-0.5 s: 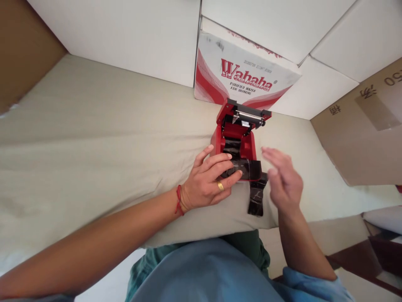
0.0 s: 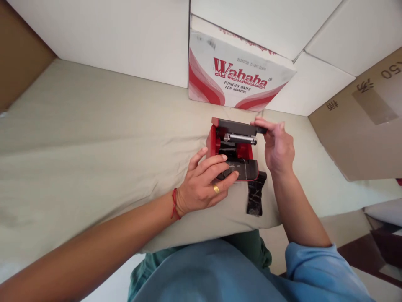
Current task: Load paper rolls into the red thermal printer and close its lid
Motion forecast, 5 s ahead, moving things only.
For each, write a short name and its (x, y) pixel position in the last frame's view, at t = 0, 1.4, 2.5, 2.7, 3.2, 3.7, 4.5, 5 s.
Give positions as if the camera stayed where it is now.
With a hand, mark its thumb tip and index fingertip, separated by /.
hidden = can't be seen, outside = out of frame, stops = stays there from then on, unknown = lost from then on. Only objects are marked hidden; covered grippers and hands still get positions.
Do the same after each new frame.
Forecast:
black paper roll with white core: (227, 151) hidden (229, 145) (232, 146) (236, 140) (233, 160) (228, 197) (228, 197)
black paper roll with white core: (258, 180) (258, 180) (258, 180) (258, 180) (258, 180) (258, 180) (257, 178) (276, 178)
left hand: (223, 180)/(236, 176) (211, 159)/(203, 121) (215, 160)/(213, 126) stops
right hand: (282, 121)/(253, 123) (243, 192)/(233, 175) (236, 148)/(230, 144) (238, 149)/(232, 145) (238, 146)/(232, 138) unknown

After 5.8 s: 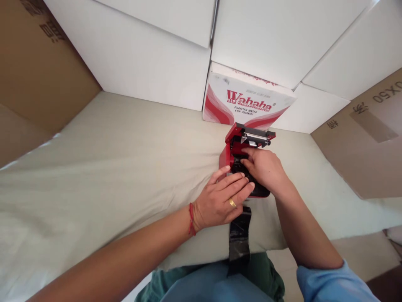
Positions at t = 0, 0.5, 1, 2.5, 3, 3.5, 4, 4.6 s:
red thermal printer with hinged black lid: (245, 159) (245, 159) (244, 166) (239, 168) (237, 169) (235, 165) (240, 160) (241, 160)
black paper roll with white core: (242, 163) (244, 164) (244, 164) hidden hidden (238, 165) (278, 171) (276, 197)
left hand: (238, 199)/(257, 186) (239, 201)/(254, 193) (238, 201)/(251, 198) (233, 178)/(227, 138) (231, 176)/(218, 138) (229, 177)/(225, 142) stops
right hand: (244, 160)/(237, 155) (286, 132)/(278, 123) (284, 150)/(263, 138) (262, 203)/(252, 192) (257, 204)/(250, 195) (246, 159)/(243, 167) (272, 178)/(265, 168) (238, 215)/(234, 208)

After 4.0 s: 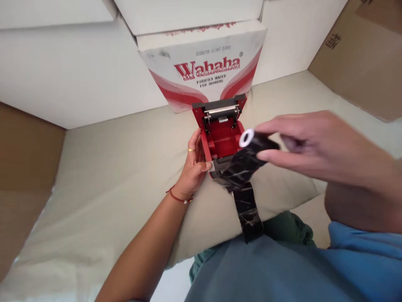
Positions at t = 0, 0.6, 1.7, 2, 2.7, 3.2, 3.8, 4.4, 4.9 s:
red thermal printer with hinged black lid: (224, 141) (224, 141) (226, 143) (226, 144) (223, 140) (223, 140) (223, 149) stops
black paper roll with white core: (242, 191) (241, 189) (226, 139) (224, 140) (224, 144) stops
black paper roll with white core: (258, 141) (264, 168) stops
left hand: (211, 166)/(199, 128) (211, 167)/(199, 129) (212, 167)/(200, 129) (212, 167)/(200, 128) (207, 167)/(197, 139) (225, 180)/(242, 170) (223, 182)/(235, 172) (204, 165)/(209, 158) (211, 167)/(189, 130)
right hand: (251, 152)/(244, 143) (240, 194)/(235, 188) (228, 137)/(221, 134) (223, 139)/(220, 138) (242, 182)/(230, 167) (256, 115)/(239, 104) (249, 150)/(230, 149) (245, 158)/(230, 155) (245, 185)/(233, 177)

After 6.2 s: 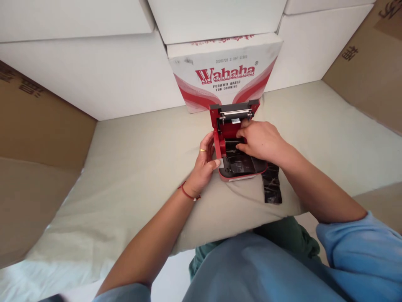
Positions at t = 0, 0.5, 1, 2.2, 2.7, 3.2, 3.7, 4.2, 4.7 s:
black paper roll with white core: (234, 145) (234, 145) (234, 145) (233, 145) (237, 145) (287, 153) (290, 149) stops
black paper roll with white core: (271, 171) (271, 171) (271, 171) (271, 171) (271, 171) (271, 171) (271, 167) (243, 143) (234, 141)
left hand: (219, 164)/(213, 133) (220, 164)/(214, 132) (220, 164)/(214, 132) (219, 163)/(214, 132) (219, 164)/(214, 132) (220, 163)/(214, 132) (220, 160)/(214, 132) (219, 159)/(213, 133) (235, 178)/(242, 162)
right hand: (238, 143)/(238, 140) (239, 144)/(238, 141) (239, 143)/(238, 140) (240, 144)/(235, 140) (244, 146)/(238, 144) (287, 150)/(286, 148) (271, 169)/(263, 164) (244, 149)/(236, 138) (236, 142)/(227, 139)

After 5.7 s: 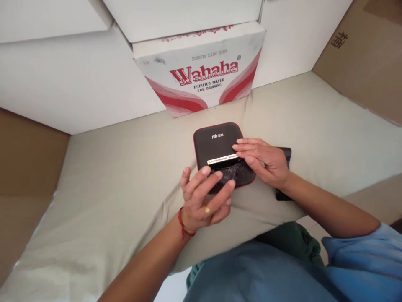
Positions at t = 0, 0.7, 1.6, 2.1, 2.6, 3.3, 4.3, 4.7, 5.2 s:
black paper roll with white core: (221, 153) (221, 153) (221, 153) (222, 152) (223, 152) (224, 147) (224, 149) (223, 144) (223, 143)
left hand: (222, 196)/(232, 185) (207, 184)/(216, 165) (206, 174)/(187, 140) (204, 175)/(196, 142) (205, 174)/(197, 141) (198, 168)/(192, 142) (206, 173)/(196, 141) (207, 170)/(197, 139) (208, 168)/(197, 139)
right hand: (246, 157)/(231, 159) (244, 179)/(228, 158) (246, 205)/(236, 193) (229, 149)/(224, 147) (231, 149)/(225, 143) (229, 146)/(222, 139) (231, 146)/(225, 143) (229, 142)/(218, 133) (229, 140)/(220, 133)

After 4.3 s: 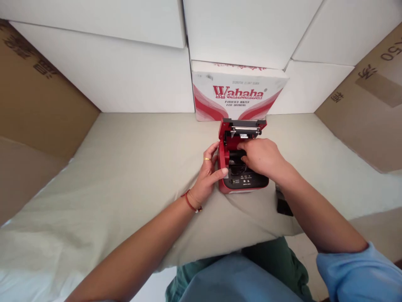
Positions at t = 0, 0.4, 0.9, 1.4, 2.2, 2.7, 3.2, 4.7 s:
black paper roll with white core: (283, 196) (283, 196) (283, 196) (283, 196) (283, 196) (282, 169) (289, 171) (236, 156)
black paper roll with white core: (237, 157) (238, 152) (237, 152) (241, 145) (260, 195) stops
right hand: (245, 155)/(239, 152) (245, 151)/(235, 142) (245, 150)/(236, 143) (242, 151)/(236, 141) (268, 192)/(259, 185) (282, 173)/(279, 167) (292, 181)/(283, 170) (259, 122)/(250, 113)

